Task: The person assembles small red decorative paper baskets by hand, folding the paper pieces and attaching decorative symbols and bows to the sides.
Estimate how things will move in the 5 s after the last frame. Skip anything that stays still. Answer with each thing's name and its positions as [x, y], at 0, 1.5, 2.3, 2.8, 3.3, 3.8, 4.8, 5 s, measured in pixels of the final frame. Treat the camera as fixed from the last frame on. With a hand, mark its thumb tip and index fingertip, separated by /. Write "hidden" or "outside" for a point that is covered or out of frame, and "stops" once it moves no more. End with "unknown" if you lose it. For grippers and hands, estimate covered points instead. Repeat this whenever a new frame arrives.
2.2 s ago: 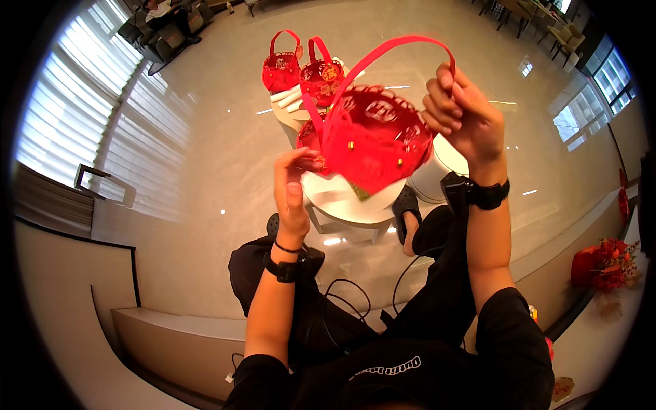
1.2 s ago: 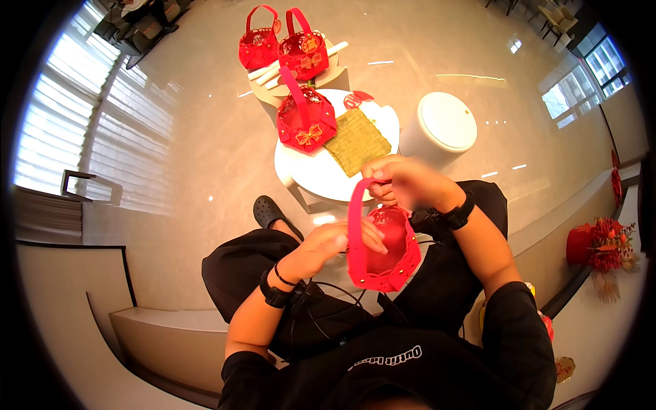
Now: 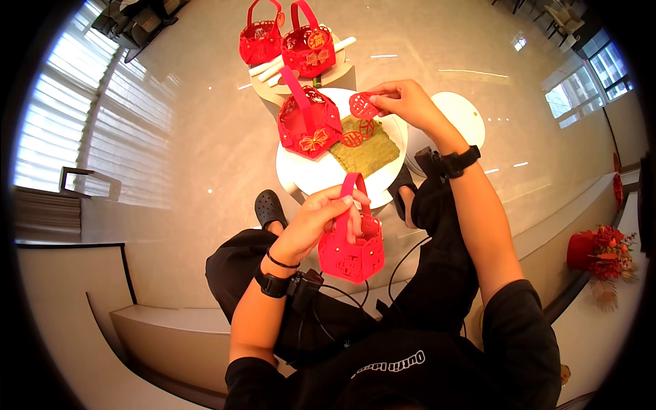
red paper basket with handle: [352, 248] [351, 253] [351, 252] [351, 252] [352, 251] [353, 233] [309, 202] [298, 195]
round red Fu character cutout: [363, 106] [365, 166] [365, 158] [361, 140] [359, 136] [361, 118] [359, 121] [357, 108]
round red Fu character cutout: hidden hidden hidden hidden [367, 154] [360, 164] [348, 185] [348, 185]
left hand: [349, 197]/[367, 204] [330, 191]/[350, 195] [334, 188]/[353, 191] [334, 187]/[354, 190] [331, 184]/[350, 185] [313, 165]/[333, 159] [216, 157]/[240, 138] [231, 130]/[265, 110]
right hand: [372, 99]/[366, 97] [372, 177]/[359, 152] [371, 158]/[365, 150] [374, 137]/[359, 127] [375, 125]/[366, 119] [376, 113]/[370, 107] [374, 119]/[364, 103] [373, 106]/[360, 95]

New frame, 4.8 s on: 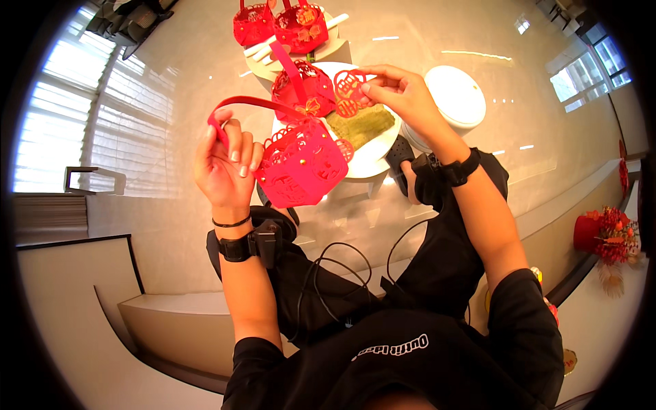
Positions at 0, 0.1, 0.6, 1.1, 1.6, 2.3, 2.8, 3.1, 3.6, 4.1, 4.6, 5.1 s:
red paper basket with handle: [300, 166] [287, 157] [303, 127] [292, 135] [300, 130] [301, 141] [306, 141] [304, 142] [309, 143] [313, 141] [314, 141] [242, 117]
round red Fu character cutout: [350, 85] [344, 70] [280, 58] [296, 92] [286, 74] [301, 104] [303, 101] [302, 97] [300, 101] [305, 104] [310, 108] [374, 34]
left hand: [208, 127]/[230, 106] [220, 97]/[253, 77] [238, 49]/[283, 26] [266, 54]/[304, 36] [253, 48]/[280, 21] [248, 58]/[303, 31] [255, 59]/[304, 32] [269, 77]/[307, 30] [286, 112]/[307, 29] [287, 104]/[308, 27] [258, 69]/[309, 27] [133, 104]/[174, 38]
right hand: [366, 84]/[356, 70] [361, 69]/[350, 60] [323, 55]/[310, 38] [327, 79]/[310, 72] [312, 90]/[330, 83] [319, 89]/[324, 84] [318, 83]/[322, 77] [322, 80]/[322, 76] [315, 81]/[320, 80] [321, 86]/[325, 81] [328, 88]/[328, 83] [393, 22]/[388, 23]

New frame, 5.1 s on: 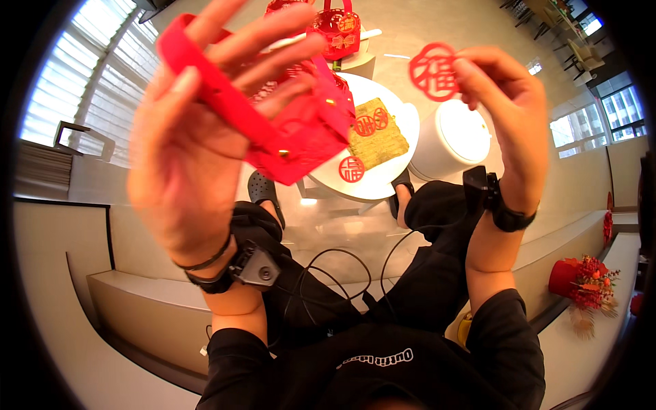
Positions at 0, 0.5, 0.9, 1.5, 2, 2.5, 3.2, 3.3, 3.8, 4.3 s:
red paper basket with handle: [297, 123] [267, 135] [270, 140] [363, 191] [361, 186] [363, 185] [369, 185] [370, 185] [383, 165] [369, 174]
round red Fu character cutout: [436, 72] [377, 143] stops
red double-circle character cutout: [372, 122] [373, 122] [375, 111] [398, 134] [406, 92] [366, 158] [369, 160] [368, 163] [383, 135] [372, 136]
left hand: [172, 70]/[233, 7] [146, 71]/[190, 20] [159, 87]/[224, 4] [393, 135]/[385, 80] [328, 71]/[374, 63] [333, 69]/[384, 63] [331, 70]/[389, 64] [333, 71]/[390, 65] [375, 107]/[369, 82] [358, 97]/[349, 80]
right hand: [457, 66]/[447, 64] [387, 126]/[385, 113] [397, 107]/[397, 101] [404, 100]/[398, 77] [431, 73]/[422, 72] [375, 124]/[372, 115] [373, 127]/[370, 122] [375, 129]/[370, 126] [393, 107]/[392, 102] [397, 94]/[389, 96]

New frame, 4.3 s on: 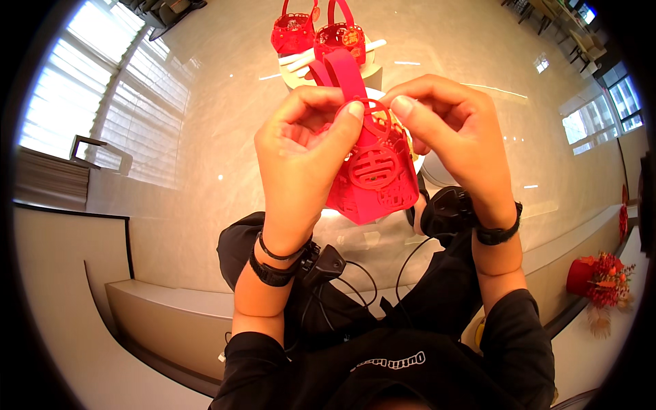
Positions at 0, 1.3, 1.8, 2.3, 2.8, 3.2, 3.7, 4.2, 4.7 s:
red paper basket with handle: [372, 181] [291, 170] stops
red double-circle character cutout: [373, 146] [264, 152] stops
left hand: [357, 110]/[348, 95] [241, 131]/[247, 124] [237, 135]/[241, 127] [239, 134]/[242, 127] [236, 135]/[240, 126] [237, 135]/[242, 126] [238, 135]/[242, 126] [239, 135]/[243, 126] [240, 139]/[244, 133]
right hand: [392, 105]/[387, 107] [410, 128]/[402, 119] [409, 128]/[405, 123] [409, 128]/[409, 125] [415, 132]/[414, 129] [407, 121]/[407, 116] [402, 117]/[404, 111] [399, 119]/[396, 103] [389, 128]/[387, 120]

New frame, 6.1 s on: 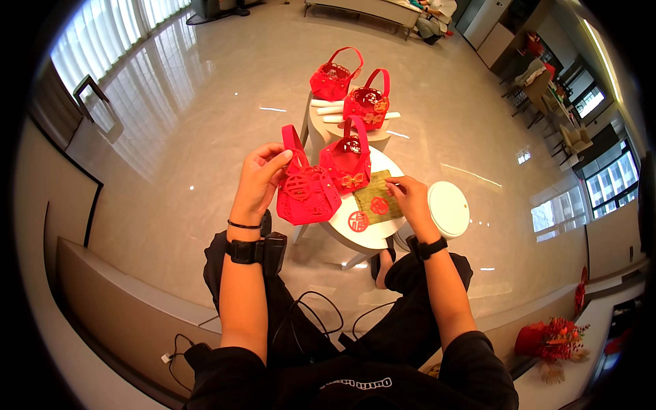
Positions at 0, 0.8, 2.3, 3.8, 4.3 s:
red paper basket with handle: [309, 195] [307, 211] [374, 274] [373, 253] [379, 252]
red double-circle character cutout: [294, 176] [287, 193] [359, 248] [376, 232] [383, 236]
left hand: [287, 151]/[290, 150] [276, 170]/[279, 167] [358, 218]/[356, 209] [372, 207]/[370, 197] [383, 215]/[381, 203]
right hand: [391, 186]/[389, 181] [405, 194]/[409, 189] [470, 252]/[506, 246] [387, 214]/[392, 205] [391, 212]/[406, 209]

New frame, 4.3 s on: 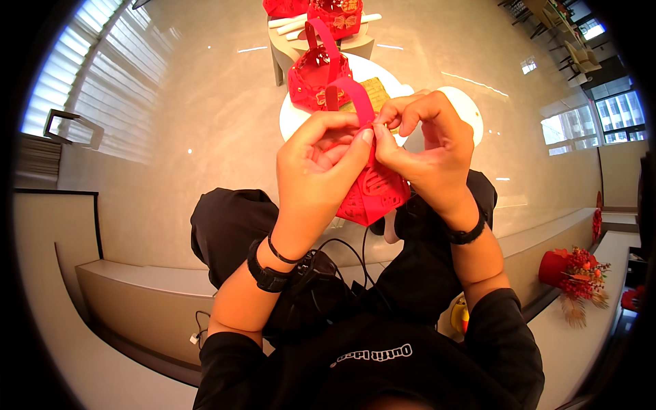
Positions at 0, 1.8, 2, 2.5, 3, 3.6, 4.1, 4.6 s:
red paper basket with handle: [371, 190] [362, 185] [356, 175] [361, 182] [356, 180] [339, 164] [339, 171] [348, 178]
red double-circle character cutout: [373, 166] [364, 163] [357, 158] [362, 161] [358, 158] [417, 87] [383, 104] hidden
left hand: [369, 136]/[364, 119] [354, 137]/[350, 123] [349, 134]/[344, 121] [351, 137]/[345, 121] [332, 120]/[337, 117] [299, 109]/[306, 108] [311, 109]/[314, 109] [335, 120]/[335, 118]
right hand: [380, 130]/[401, 124] [373, 134]/[377, 117] [373, 135]/[379, 119] [369, 136]/[379, 119] [372, 138]/[379, 122] [429, 71]/[425, 67] [392, 83]/[394, 79] [367, 131]/[374, 122]

